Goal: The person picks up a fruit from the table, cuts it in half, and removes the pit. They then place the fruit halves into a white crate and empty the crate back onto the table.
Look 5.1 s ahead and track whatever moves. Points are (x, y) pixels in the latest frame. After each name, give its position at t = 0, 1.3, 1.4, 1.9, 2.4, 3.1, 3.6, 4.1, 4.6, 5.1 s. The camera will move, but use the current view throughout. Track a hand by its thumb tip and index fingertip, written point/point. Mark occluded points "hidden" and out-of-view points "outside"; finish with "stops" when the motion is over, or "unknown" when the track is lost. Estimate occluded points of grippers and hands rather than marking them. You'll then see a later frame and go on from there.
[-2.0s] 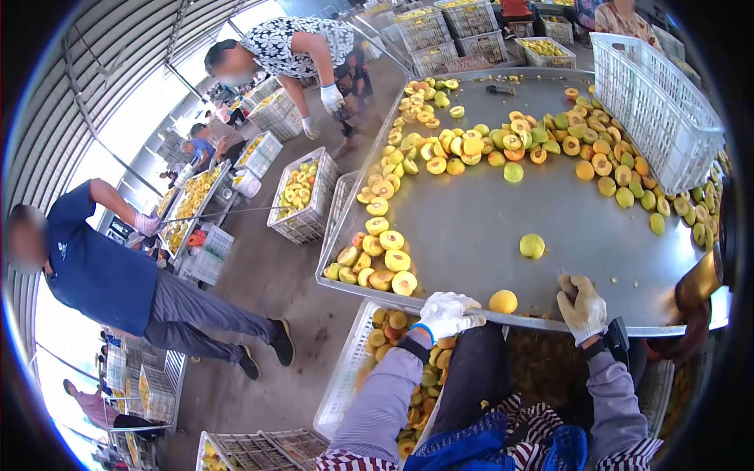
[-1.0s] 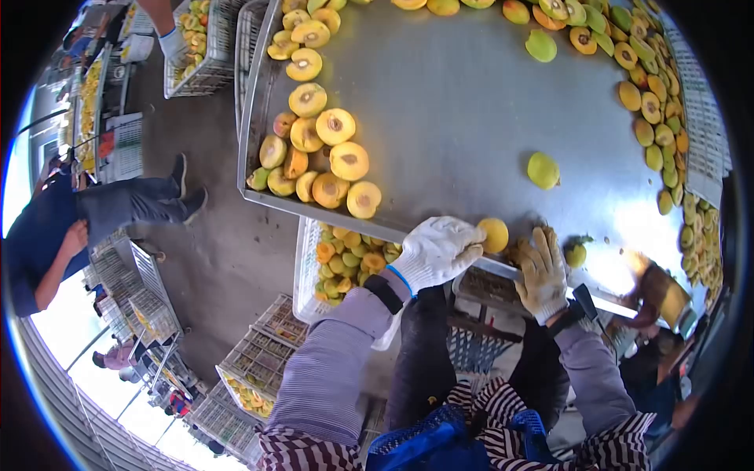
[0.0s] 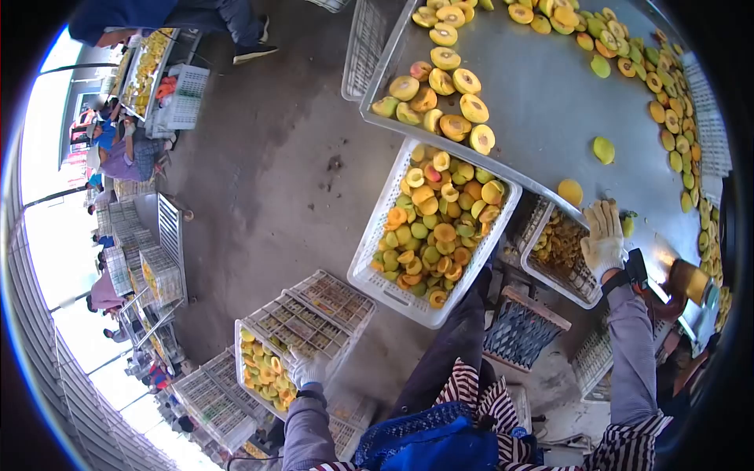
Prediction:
left hand: (320, 355)/(291, 349) (336, 343)/(334, 332) (357, 333)/(352, 319) (459, 14)/outside outside (599, 22)/(590, 27) outside (604, 196)/(587, 183) (593, 190)/(584, 171) (618, 189)/(602, 170)
right hand: (585, 239)/(591, 213) (527, 409)/(533, 400) (539, 408)/(544, 402) (604, 223)/(608, 208) (636, 6)/(631, 8) (694, 145)/(681, 133) (690, 120)/(674, 108) (640, 249)/(643, 240) (617, 228)/(621, 228) (605, 227)/(606, 226)

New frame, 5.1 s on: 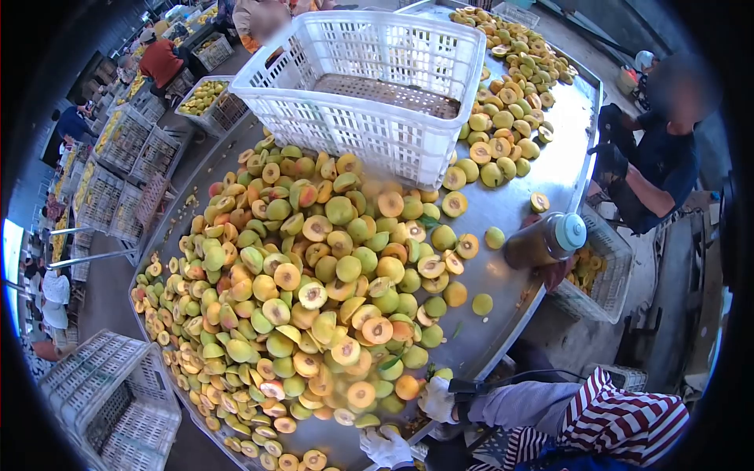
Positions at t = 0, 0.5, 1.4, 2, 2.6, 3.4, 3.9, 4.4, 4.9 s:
empty white plastic crate: (363, 97) (363, 97) (373, 49) (396, 36) (396, 36) (396, 36) (396, 36) (396, 36) hidden
left hand: (388, 427)/(371, 425) (396, 440)/(374, 436) (438, 439)/(425, 435) outside (422, 433)/(410, 427) unknown
right hand: (429, 408)/(429, 403) (451, 206)/(457, 191) (422, 96)/(414, 115) (458, 382)/(456, 365) (434, 415)/(435, 405) unknown

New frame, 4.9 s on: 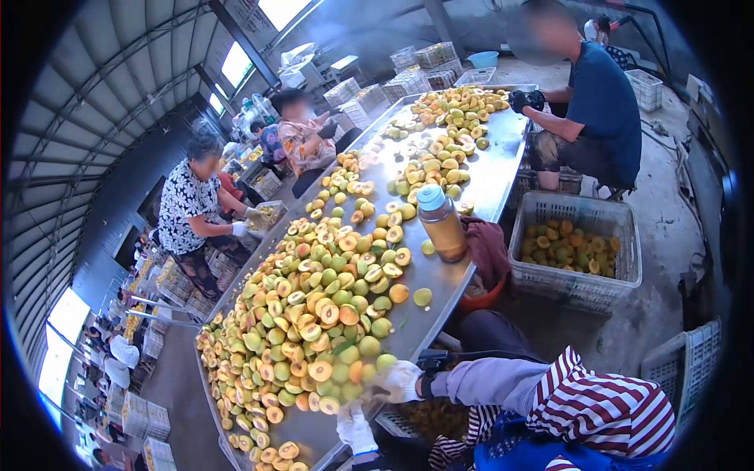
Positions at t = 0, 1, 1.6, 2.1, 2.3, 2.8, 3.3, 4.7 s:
pitting knife with metal loop: hidden (373, 443) (393, 396) (386, 332) (377, 335) (378, 340) (374, 344) (388, 383)
left hand: (358, 404)/(360, 406) (346, 430)/(343, 437) (345, 428)/(344, 435) (343, 417)/(341, 420) (330, 365)/(318, 359) (317, 382)/(310, 387) (333, 345)/(317, 338) (390, 419)/(375, 408)
right hand: (378, 397)/(376, 386) (387, 454)/(382, 448) (407, 406)/(401, 408) (391, 343)/(389, 338) (389, 346)/(386, 338) (389, 349)/(384, 340) (385, 353)/(377, 349) (399, 396)/(397, 388)

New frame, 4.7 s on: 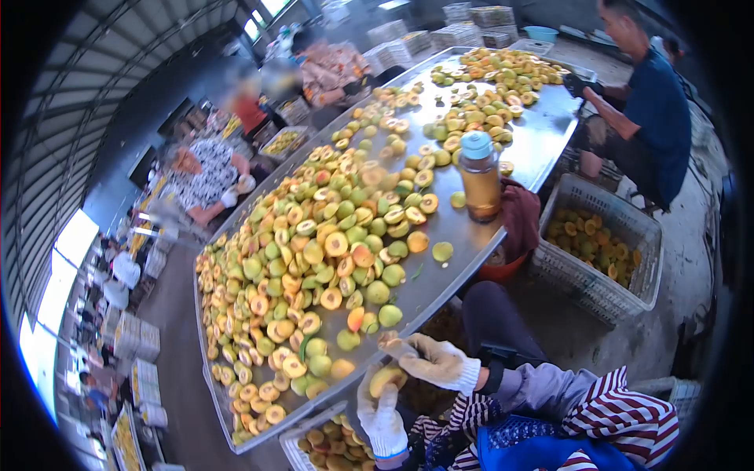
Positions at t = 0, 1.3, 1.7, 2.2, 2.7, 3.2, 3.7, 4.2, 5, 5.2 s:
pitting knife with metal loop: (392, 344) (388, 403) (396, 406) (405, 406) (407, 410) (409, 413) (410, 416) (407, 406) (417, 376) (412, 379)
yellow peach half: (386, 380) (372, 404) (379, 396) (399, 391) (417, 392) (411, 399) (406, 400) hidden hidden hidden
orange-red peach half: (356, 319) (356, 319) (356, 319) (356, 319) (356, 319) (356, 319) (356, 319) (356, 319) (375, 353) (397, 371)
left hand: (387, 387)/(373, 370) (341, 407)/(353, 383) (359, 400)/(358, 379) (375, 381)/(384, 371) (435, 428)/(392, 376) (394, 392)/(404, 378) (373, 392)/(400, 375) (341, 410)/(328, 404) (369, 346)/(372, 333) (367, 362)/(391, 346)
right hand: (402, 362)/(400, 351) (404, 414)/(404, 405) (404, 423)/(404, 421) (411, 412)/(422, 438) (419, 412)/(422, 433) (423, 418)/(423, 442) (427, 414)/(431, 440) (422, 403)/(432, 433) (428, 393)/(417, 391) (424, 399)/(415, 391)

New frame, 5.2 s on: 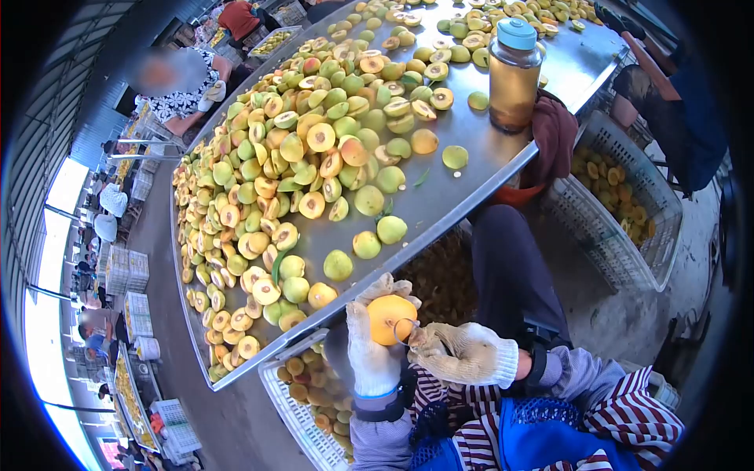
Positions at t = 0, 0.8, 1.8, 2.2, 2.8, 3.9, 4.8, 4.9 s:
pitting knife with metal loop: (409, 332) (413, 374) (367, 386) hidden hidden (431, 300) (425, 326) (426, 327)
orange-red peach half: (390, 319) (414, 358) hidden hidden hidden hidden hidden hidden
green-skinned peach half: (366, 245) (366, 245) (366, 245) (366, 245) (366, 245) (399, 285) (416, 321) (419, 322)
left hand: (348, 307)/(383, 281) (378, 347)/(418, 324) (336, 330)/(304, 312) (352, 302)/(343, 302) (353, 303)/(344, 301) (360, 256)/(407, 257) (364, 302)/(422, 295) (364, 308)/(423, 292)
right hand: (423, 364)/(412, 348) (432, 376)/(433, 415) (384, 401)/(392, 423) (365, 389)/(369, 401) (402, 386)/(387, 384) (441, 327)/(438, 318) (436, 355)/(433, 325) (436, 356)/(435, 328)

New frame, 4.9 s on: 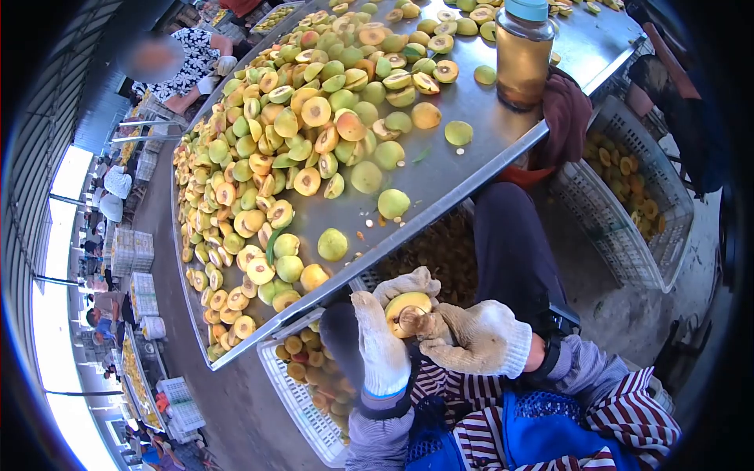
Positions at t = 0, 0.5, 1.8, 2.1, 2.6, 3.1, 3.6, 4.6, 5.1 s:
pitting knife with metal loop: (416, 319) (422, 327) hidden (432, 329) (425, 327) (407, 330) (427, 343) (426, 330) (406, 328)
green-skinned peach half: (408, 313) (415, 321) (419, 307) (424, 315) (427, 315) (428, 323) (434, 326) (327, 333) hidden
left hand: (346, 297)/(414, 281) (351, 291)/(433, 281) (407, 323)/(397, 276) (417, 330)/(424, 283) (413, 317)/(433, 289) (421, 312)/(442, 297) (417, 312)/(448, 296) (312, 317)/(319, 310) (348, 235)/(331, 221)
right hand: (424, 352)/(426, 320) (432, 366)/(421, 342) (449, 352)/(445, 378) (444, 351)/(434, 374) (434, 347)/(418, 359) (424, 340)/(404, 356) (442, 347)/(435, 382) (445, 341)/(447, 375) (420, 349)/(425, 359)

